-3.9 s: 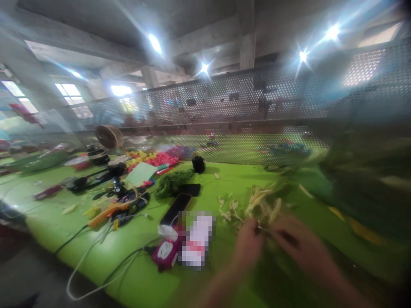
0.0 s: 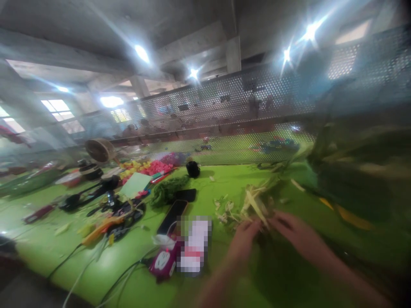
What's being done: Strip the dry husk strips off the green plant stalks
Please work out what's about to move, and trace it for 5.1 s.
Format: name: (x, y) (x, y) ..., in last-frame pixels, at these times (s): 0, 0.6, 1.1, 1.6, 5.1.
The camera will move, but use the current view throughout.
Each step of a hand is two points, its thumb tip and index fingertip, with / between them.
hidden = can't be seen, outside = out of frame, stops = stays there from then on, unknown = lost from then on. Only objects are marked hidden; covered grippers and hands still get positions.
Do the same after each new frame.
left hand: (260, 220)/(264, 224) (257, 217)/(260, 221) (246, 212)/(252, 215) unknown
right hand: (271, 219)/(273, 227) (274, 218)/(275, 216) (269, 223)/(272, 231) (269, 218)/(272, 226) (267, 226)/(263, 222)

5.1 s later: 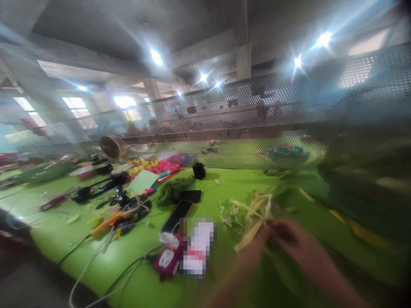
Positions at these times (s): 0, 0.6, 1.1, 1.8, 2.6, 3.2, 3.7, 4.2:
green stalk with pale yellow husk strips: (261, 222) (263, 222) (265, 219) (269, 222) (266, 221) (265, 221) (269, 225) (271, 230)
left hand: (269, 226)/(268, 222) (263, 222)/(267, 233) (264, 228)/(269, 228) (276, 237)/(280, 235) (270, 229)/(274, 233) (263, 224)/(266, 225) unknown
right hand: (274, 233)/(270, 229) (268, 247)/(270, 259) (280, 221)/(278, 238) (280, 226)/(278, 227) (285, 221)/(280, 217) (270, 241)/(267, 248) (275, 237)/(268, 233) (277, 243)/(266, 240)

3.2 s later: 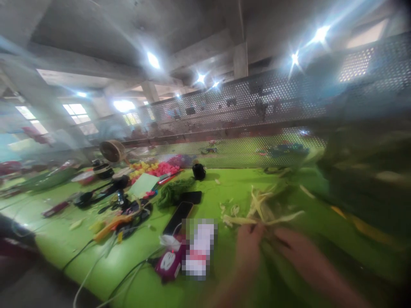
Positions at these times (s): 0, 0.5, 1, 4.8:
green stalk with pale yellow husk strips: (265, 220) (269, 224) (271, 229) (267, 222)
right hand: (270, 240)/(267, 248) (275, 236)/(268, 232) (277, 242)/(267, 240) (274, 229)/(271, 234)

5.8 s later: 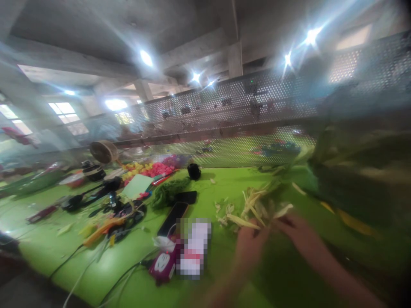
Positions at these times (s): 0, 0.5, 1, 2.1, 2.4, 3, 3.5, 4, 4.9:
green stalk with pale yellow husk strips: (263, 221) (255, 215) (259, 220) (254, 215) (260, 219) (261, 217) (260, 219) (264, 219) (263, 222)
left hand: (271, 228)/(269, 229) (260, 221)/(258, 229) (263, 225)/(262, 230) (256, 219)/(255, 226) (264, 227)/(264, 231) (260, 225)/(262, 230) (258, 232)/(260, 235) (268, 238)/(266, 244) (266, 239)/(266, 240)
right hand: (273, 219)/(270, 223) (263, 243)/(260, 245) (265, 246)/(261, 247) (270, 236)/(256, 232) (269, 228)/(265, 230) (272, 224)/(271, 225) (268, 230)/(263, 229) (268, 227)/(271, 230) (270, 230)/(270, 235)

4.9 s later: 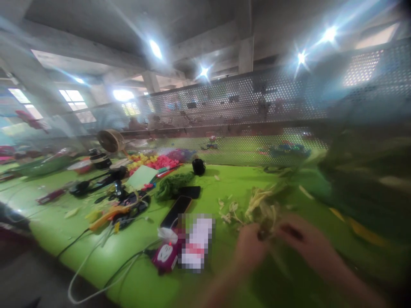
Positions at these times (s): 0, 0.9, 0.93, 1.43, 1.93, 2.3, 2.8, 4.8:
green stalk with pale yellow husk strips: (268, 222) (269, 220) (269, 220) (265, 219) (256, 216) (260, 218) (256, 219) (261, 217)
left hand: (271, 239)/(270, 241) (270, 238)/(272, 244) (270, 238)/(272, 244) (271, 239)/(274, 237) (254, 215)/(254, 217) (263, 219)/(261, 215) (252, 213)/(252, 217) (254, 215)/(267, 225)
right hand: (277, 231)/(276, 236) (275, 230)/(276, 237) (275, 230)/(276, 238) (274, 234)/(264, 230) (269, 237)/(263, 234) (265, 234)/(260, 233) (268, 250)/(266, 259) (272, 231)/(274, 241)

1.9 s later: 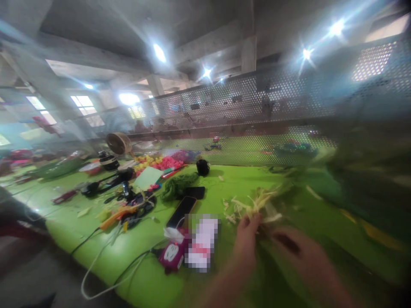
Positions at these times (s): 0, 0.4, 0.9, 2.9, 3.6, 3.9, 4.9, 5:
green stalk with pale yellow husk strips: (261, 216) (266, 219) (262, 220) (267, 218) (275, 221) (276, 223) (263, 219) (261, 217)
left hand: (260, 216)/(259, 217) (269, 220)/(266, 215) (258, 214)/(257, 218) (260, 216)/(273, 227) (275, 229)/(282, 234) (288, 242)/(289, 252) (263, 216)/(266, 225) (261, 214)/(264, 224)
right hand: (276, 238)/(270, 235) (272, 235)/(266, 234) (275, 251)/(272, 260) (279, 232)/(281, 243) (284, 224)/(280, 228) (287, 220)/(289, 230) (275, 241)/(273, 246) (275, 241)/(274, 248)

